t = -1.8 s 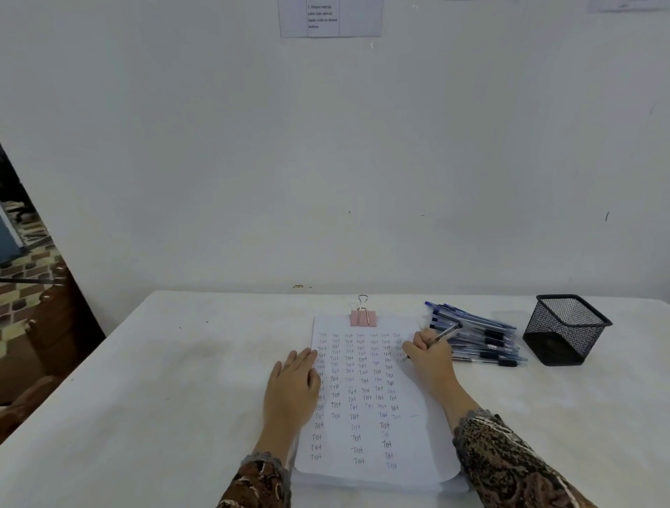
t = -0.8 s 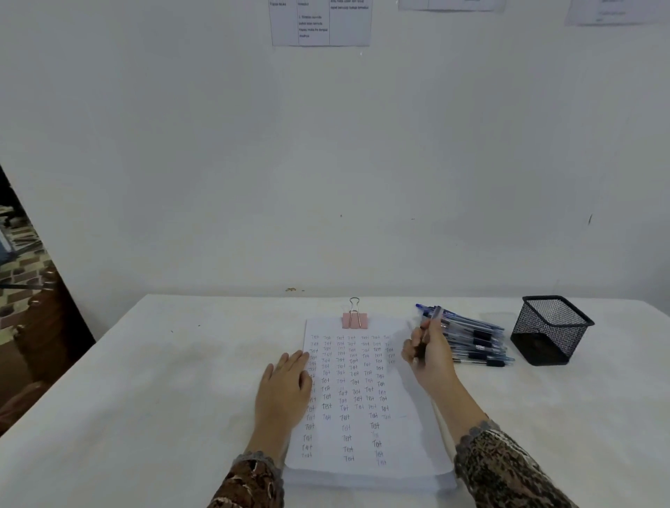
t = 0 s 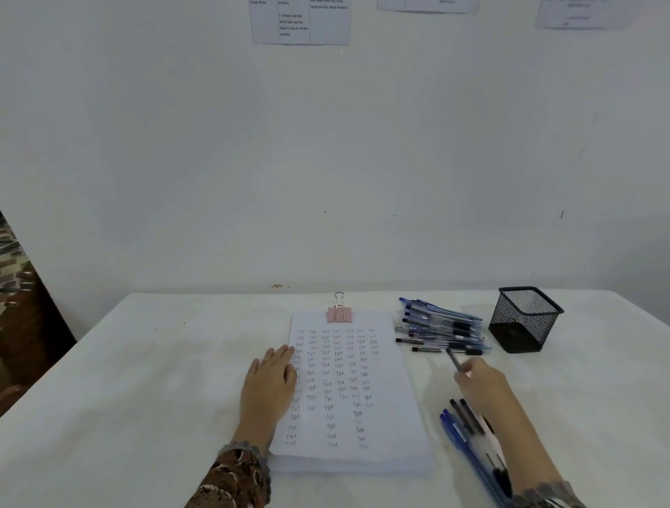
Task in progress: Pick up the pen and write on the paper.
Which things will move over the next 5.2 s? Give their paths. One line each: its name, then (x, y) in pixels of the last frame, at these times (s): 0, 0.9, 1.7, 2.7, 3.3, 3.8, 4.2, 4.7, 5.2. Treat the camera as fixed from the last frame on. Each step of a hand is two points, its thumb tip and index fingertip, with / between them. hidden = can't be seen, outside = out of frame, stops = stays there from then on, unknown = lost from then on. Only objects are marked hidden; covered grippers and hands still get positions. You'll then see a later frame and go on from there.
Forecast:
clear pen with black grip: (465, 379) (488, 429) (472, 419) stops
clear pen with black grip: (437, 342) (437, 342) (437, 339) (405, 338) (404, 336) (402, 335) (402, 334) (404, 332) (409, 318)
right hand: (456, 371)/(459, 372) (436, 386)/(468, 381) (436, 339)/(432, 335) (427, 323)/(386, 322) (382, 348)/(396, 341) (380, 350)/(396, 346) (381, 348)/(395, 346) (384, 347)/(397, 344) (403, 298)/(400, 302)

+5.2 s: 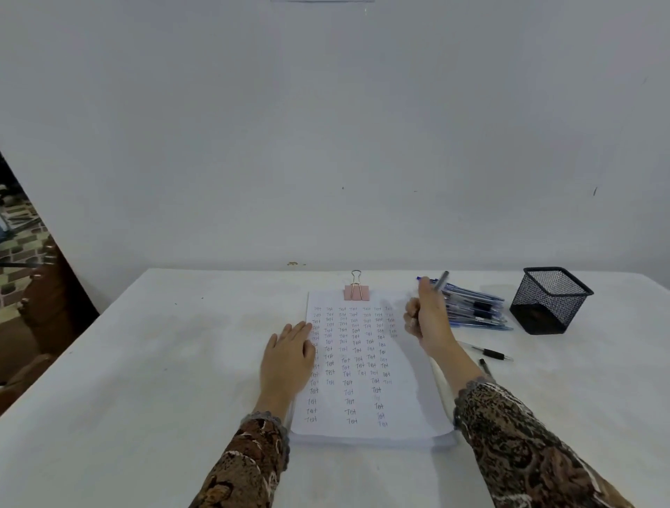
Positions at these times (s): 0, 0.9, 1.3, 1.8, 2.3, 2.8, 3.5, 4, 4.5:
clear pen with black grip: (431, 296) (494, 356) (522, 418) (518, 410) stops
clear pen with black grip: (477, 349) (477, 349) (477, 349) (485, 317) (453, 329) (421, 313) (427, 321) stops
right hand: (424, 277)/(421, 280) (481, 344)/(486, 345) (503, 372)/(509, 379) (450, 311)/(451, 310) (478, 295)/(447, 301) (401, 309)/(414, 308) (402, 330)/(420, 324) stops

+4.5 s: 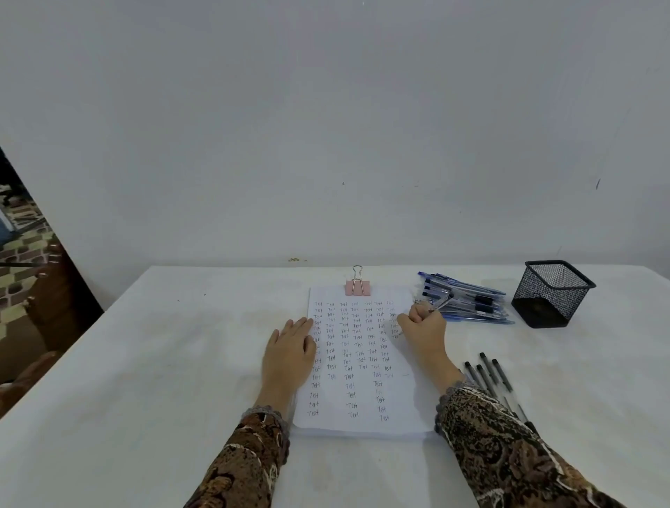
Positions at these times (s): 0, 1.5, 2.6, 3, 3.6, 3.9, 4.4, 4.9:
clear pen with black grip: (427, 313) (541, 408) stops
slim translucent stick pen: hidden hidden (463, 286) (455, 305) (392, 330) (416, 301) (383, 329) (394, 288)
small pen cap: hidden hidden hidden (423, 333) (351, 335) (346, 335) (344, 336) hidden
left hand: (306, 334)/(309, 315) (307, 334)/(310, 315) (307, 335)/(310, 316) (307, 335)/(311, 315) (352, 337)/(358, 325) (345, 335)/(349, 330) (339, 339)/(344, 333) (320, 319)/(313, 300)
right hand: (408, 324)/(424, 321) (522, 387)/(522, 381) (460, 289)/(459, 295) (487, 276)/(459, 296) (351, 332)/(371, 337) (420, 279)/(406, 286) (391, 320)/(388, 323) (404, 291)/(399, 291)

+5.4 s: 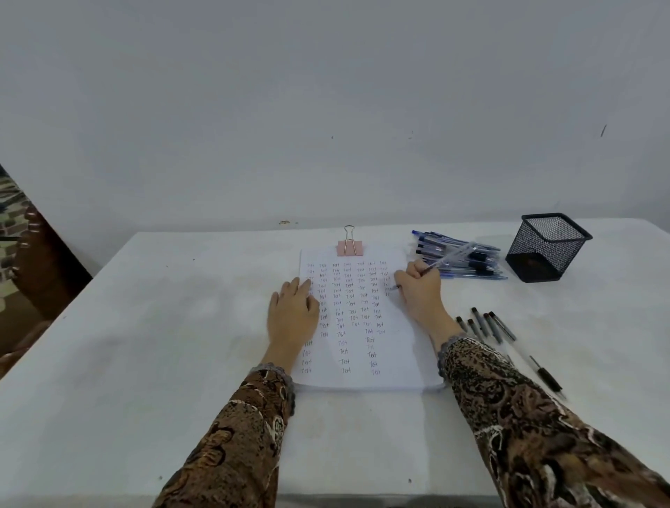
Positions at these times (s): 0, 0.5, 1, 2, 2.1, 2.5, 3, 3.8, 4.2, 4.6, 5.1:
slim translucent stick pen: (433, 265) (419, 268) (420, 267) (425, 267) (446, 269) (387, 259) (382, 294) (390, 277) (384, 283) (374, 287) (368, 283)
left hand: (307, 294)/(306, 276) (302, 293)/(306, 274) (302, 295)/(302, 276) (302, 296)/(302, 277) (302, 295)/(302, 276) (313, 294)/(308, 273) (342, 302)/(334, 310) (336, 295)/(336, 287) (336, 294)/(337, 287) (333, 300)/(338, 296) (325, 290)/(330, 285)
right hand: (398, 282)/(420, 276) (392, 286)/(407, 281) (395, 286)/(410, 284) (400, 285)/(415, 283) (408, 277)/(427, 280) (377, 253)/(374, 253) (352, 294)/(377, 308) (408, 262)/(393, 275) (393, 269)/(383, 279) (365, 283)/(357, 291) (376, 282)/(379, 277)

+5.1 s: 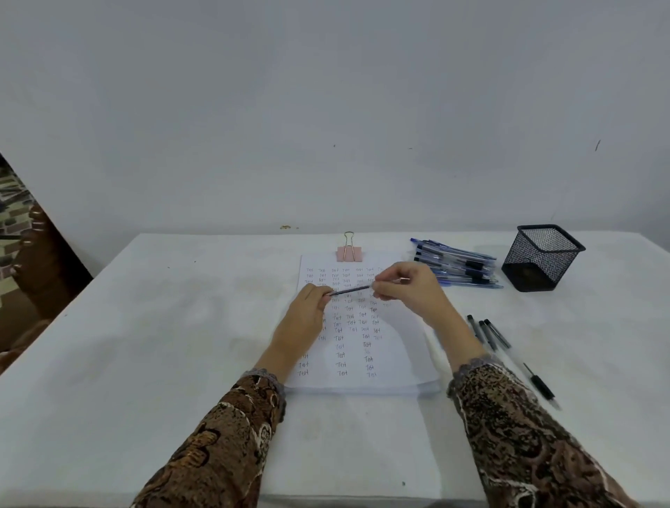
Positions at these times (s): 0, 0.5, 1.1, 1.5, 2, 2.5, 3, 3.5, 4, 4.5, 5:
slim translucent stick pen: (366, 287) (446, 284) (523, 368) (524, 367) (525, 366) stops
blue retractable pen: (464, 284) (464, 284) (464, 284) (464, 284) (458, 283) (460, 234) (419, 280) (405, 281) (416, 282) (419, 288) (415, 289)
left hand: (324, 294)/(329, 289) (305, 291)/(305, 277) (302, 302)/(303, 285) stops
right hand: (375, 287)/(378, 283) (455, 293)/(447, 294) (515, 350)/(515, 353) (460, 280)/(450, 280) (447, 285)/(444, 278) (464, 225)/(454, 222) (452, 263)/(445, 280) (435, 261)/(412, 254) (398, 274)/(401, 279) (395, 302)/(416, 295) (393, 302)/(409, 296)

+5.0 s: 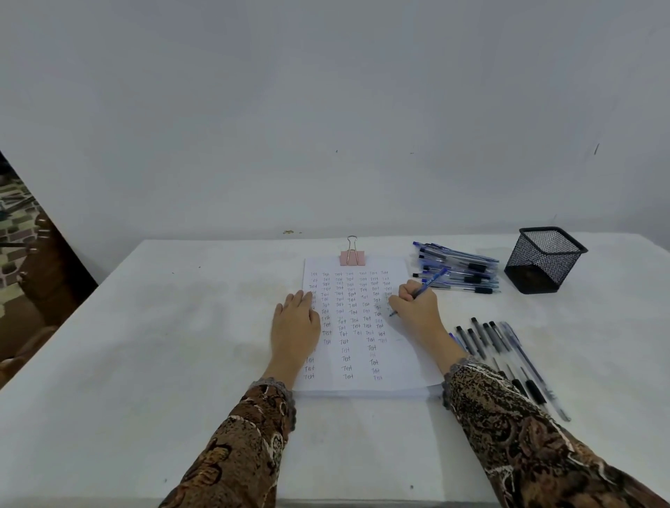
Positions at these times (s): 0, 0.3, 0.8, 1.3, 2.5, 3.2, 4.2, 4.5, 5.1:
blue retractable pen: (421, 291) (422, 290) (424, 290) (432, 290) (434, 294) (541, 367) stops
clear pen with black grip: (463, 288) (463, 288) (463, 288) (463, 288) (463, 288) (463, 288) (468, 254) (435, 286) (421, 287)
right hand: (397, 305)/(414, 299) (399, 303)/(416, 300) (401, 305)/(419, 300) (405, 299)/(425, 297) (438, 274)/(426, 275) (517, 331)/(530, 337) (465, 240)/(456, 239) (469, 254)/(441, 277) (430, 269)/(402, 277)

